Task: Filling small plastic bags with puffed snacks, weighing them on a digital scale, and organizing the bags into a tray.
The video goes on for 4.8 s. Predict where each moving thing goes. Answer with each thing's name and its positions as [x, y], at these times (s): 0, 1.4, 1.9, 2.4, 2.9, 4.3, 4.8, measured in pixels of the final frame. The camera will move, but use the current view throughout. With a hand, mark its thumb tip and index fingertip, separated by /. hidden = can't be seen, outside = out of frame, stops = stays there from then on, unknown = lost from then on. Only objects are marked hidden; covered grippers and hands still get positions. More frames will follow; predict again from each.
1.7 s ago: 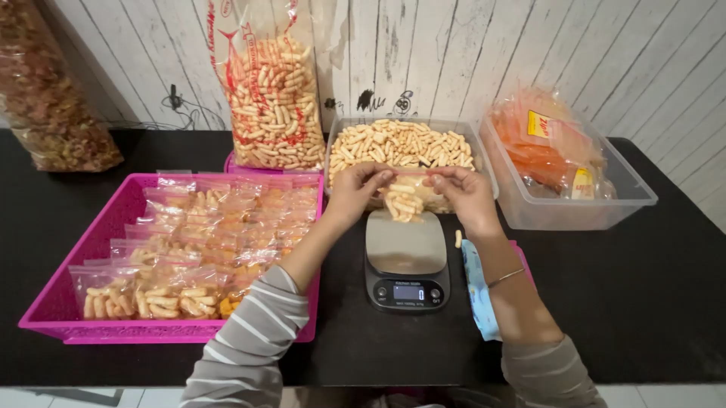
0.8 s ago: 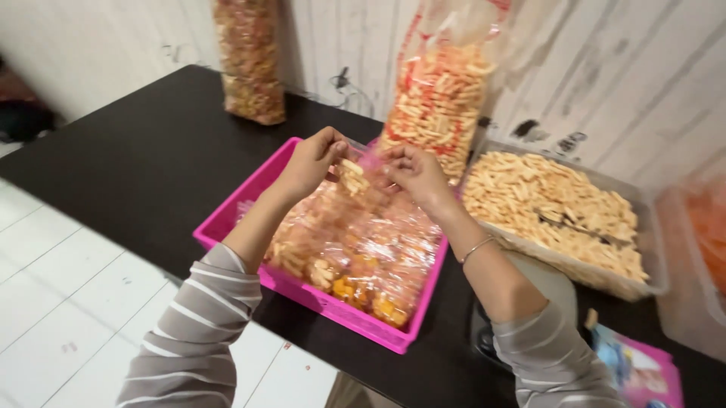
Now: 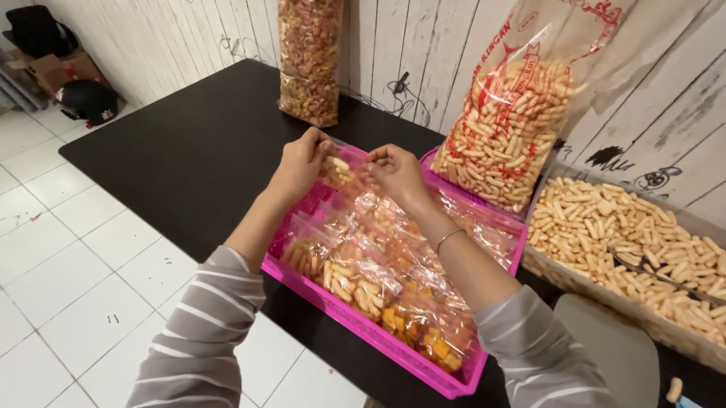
left hand: [329, 142]/[330, 145] [330, 157]/[329, 155] [342, 169]/[328, 163] [356, 150]/[356, 147] [530, 177]/[535, 167] outside outside
right hand: [368, 166]/[368, 157] [359, 191]/[353, 176] [363, 191]/[353, 167] [402, 171]/[392, 151] [627, 233]/[621, 212] outside outside

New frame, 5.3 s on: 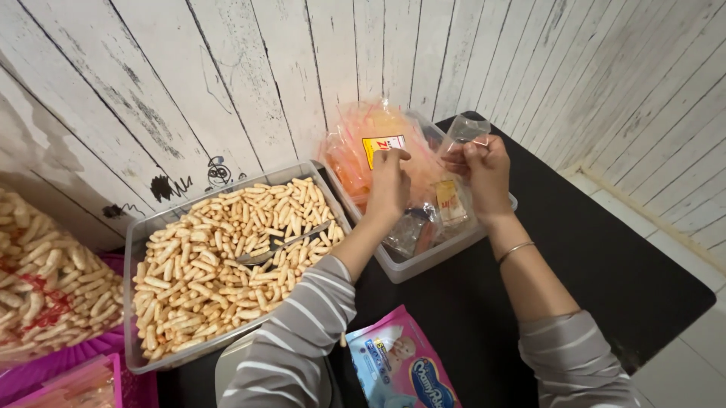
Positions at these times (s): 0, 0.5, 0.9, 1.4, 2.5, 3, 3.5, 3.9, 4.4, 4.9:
small clear zip bag: [463, 138] [409, 155] [302, 173] [233, 232] [232, 241] [216, 262] [210, 256] [214, 253] [231, 257] [239, 262]
left hand: [406, 174]/[408, 155] [393, 152]/[388, 143] [291, 191]/[272, 170] [215, 252]/[202, 234] [201, 255]/[204, 253] [216, 256]/[208, 259] [224, 262]/[211, 266] [229, 267]/[180, 239] [223, 265]/[214, 250] [251, 287]/[223, 243]
right hand: [469, 142]/[472, 142] [425, 158]/[427, 149] [337, 169]/[334, 169] [258, 205]/[258, 202] [251, 214]/[264, 197] [217, 291]/[198, 254] [242, 248]/[227, 254] [249, 247]/[230, 245] [250, 245]/[242, 236] [247, 272]/[237, 247]

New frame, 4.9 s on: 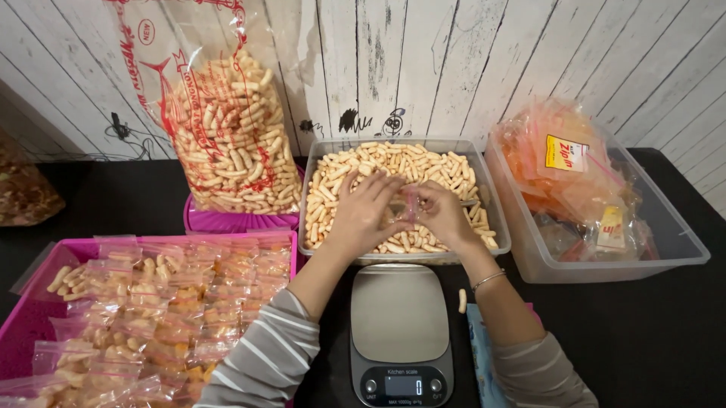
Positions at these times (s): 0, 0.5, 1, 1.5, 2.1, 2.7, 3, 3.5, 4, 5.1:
small clear zip bag: [405, 205] [399, 200] [381, 185] [375, 184] [376, 185] [374, 185] [374, 182] [373, 186] stops
metal spoon: [466, 203] [466, 203] [428, 210] [421, 197] [459, 197] [437, 193] [438, 196] [438, 200] [435, 204] [423, 174]
left hand: [412, 229]/[406, 183] [404, 223]/[403, 186] [391, 199]/[378, 168] [387, 197]/[373, 167] [388, 197]/[374, 169] [387, 197]/[372, 166] [387, 196]/[368, 164] [388, 201]/[370, 170] [385, 197]/[369, 168] [390, 202]/[369, 170]
right hand: [402, 217]/[402, 192] [404, 213]/[397, 201] [459, 216]/[456, 212] [443, 187]/[439, 190] [474, 171]/[467, 161] [463, 175]/[445, 184] [469, 180]/[449, 186] [471, 179]/[451, 189] [465, 182]/[447, 190] [460, 161]/[442, 167]

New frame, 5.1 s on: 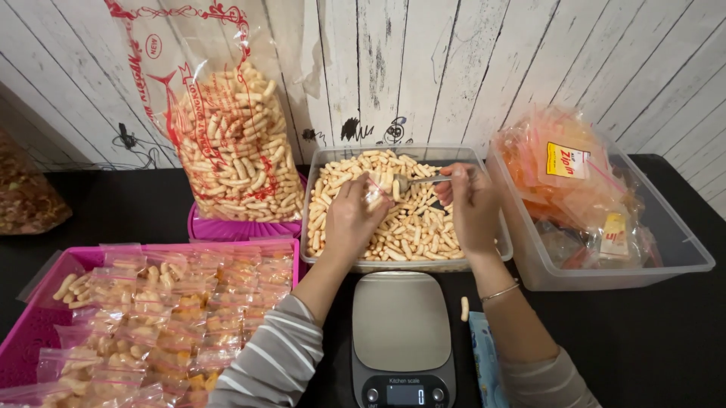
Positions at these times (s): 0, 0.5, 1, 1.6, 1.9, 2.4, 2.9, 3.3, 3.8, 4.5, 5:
small clear zip bag: [373, 196] [371, 190] [358, 191] [351, 181] [350, 181] [355, 182] [376, 191] [378, 193] [373, 194] [362, 187] [360, 185]
metal spoon: [424, 180] [411, 176] [437, 177] [421, 209] [420, 210] [425, 205] [448, 169] [430, 170] [416, 172] [426, 208] [416, 213]
left hand: [392, 208]/[371, 176] [386, 197]/[360, 167] [365, 182]/[357, 168] [360, 180]/[342, 158] [358, 181]/[339, 157] [368, 184]/[337, 154] [397, 201]/[369, 166] [399, 203]/[370, 168] [397, 200]/[366, 166] [377, 190]/[350, 160] [375, 190]/[347, 160]
right hand: [461, 167]/[444, 173] [439, 180]/[429, 177] [493, 163]/[469, 169] [444, 188]/[428, 200] [444, 189]/[427, 202] [459, 184]/[442, 194] [504, 159]/[480, 164] [484, 162]/[461, 165] [460, 171]/[445, 172] [459, 173]/[443, 192] [447, 188]/[430, 200]

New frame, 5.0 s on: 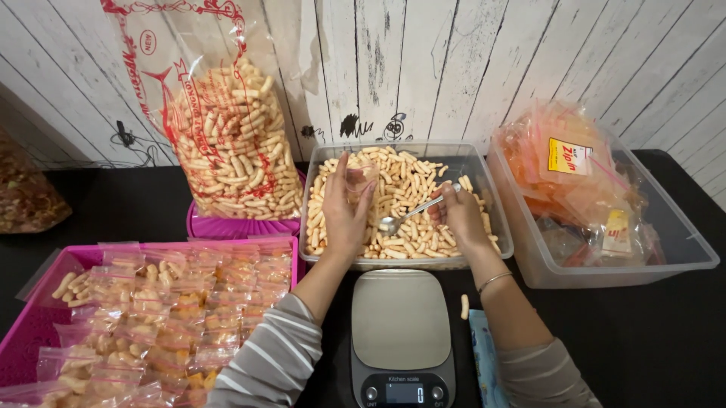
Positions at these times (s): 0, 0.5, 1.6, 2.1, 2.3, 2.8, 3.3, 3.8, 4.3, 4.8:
small clear zip bag: [360, 181] [354, 179] [374, 188] [369, 183] [363, 181] [355, 177] stops
metal spoon: [416, 210] [413, 212] [434, 163] [441, 160] [429, 203] [421, 206] [409, 211] [413, 205] [410, 212] [418, 207]
left hand: [375, 186]/[347, 156] [367, 182]/[333, 154] [394, 195]/[361, 156] [386, 189]/[353, 154] [376, 185]/[350, 154] [366, 181]/[340, 153] stops
right hand: [448, 184]/[431, 197] [448, 185]/[431, 195] [492, 155]/[466, 157] [490, 159]/[470, 163] [467, 168]/[451, 184] [461, 174]/[445, 190] [450, 185]/[432, 196] [449, 182]/[434, 193] [444, 189]/[428, 200] [460, 183]/[442, 193]

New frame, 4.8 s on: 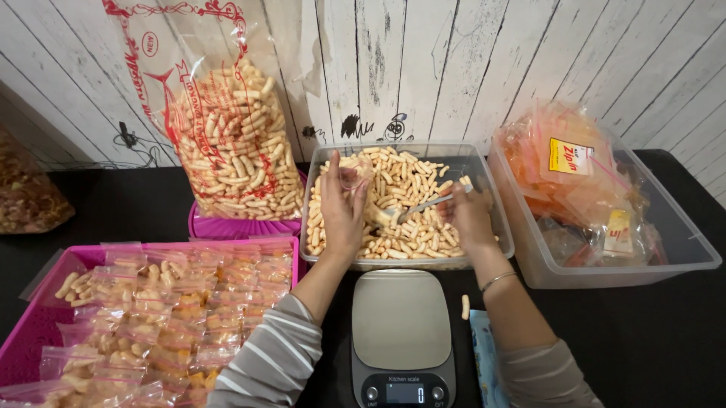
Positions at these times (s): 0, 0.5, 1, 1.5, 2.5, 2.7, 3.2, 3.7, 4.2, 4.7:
small clear zip bag: [355, 178] [374, 189] [377, 189] [382, 196] [402, 217] [406, 224] [403, 265] [397, 310] stops
metal spoon: [419, 207] [446, 165] [430, 164] [425, 206] hidden hidden hidden [403, 226] stops
left hand: [366, 184]/[336, 156] [393, 194]/[351, 156] [395, 194]/[350, 157] [398, 200]/[373, 166] [413, 202]/[389, 169] [407, 212]/[393, 181] [394, 243]/[388, 214] [384, 286]/[382, 250] [377, 279]/[370, 248] [361, 261]/[355, 244]
right hand: [461, 183]/[443, 194] [499, 157]/[474, 161] [476, 171]/[459, 168] [452, 191]/[463, 184] [403, 207]/[408, 199] [415, 197]/[410, 196] [411, 228]/[408, 227] [408, 271]/[411, 265] [426, 259]/[432, 250] [446, 258]/[452, 253]

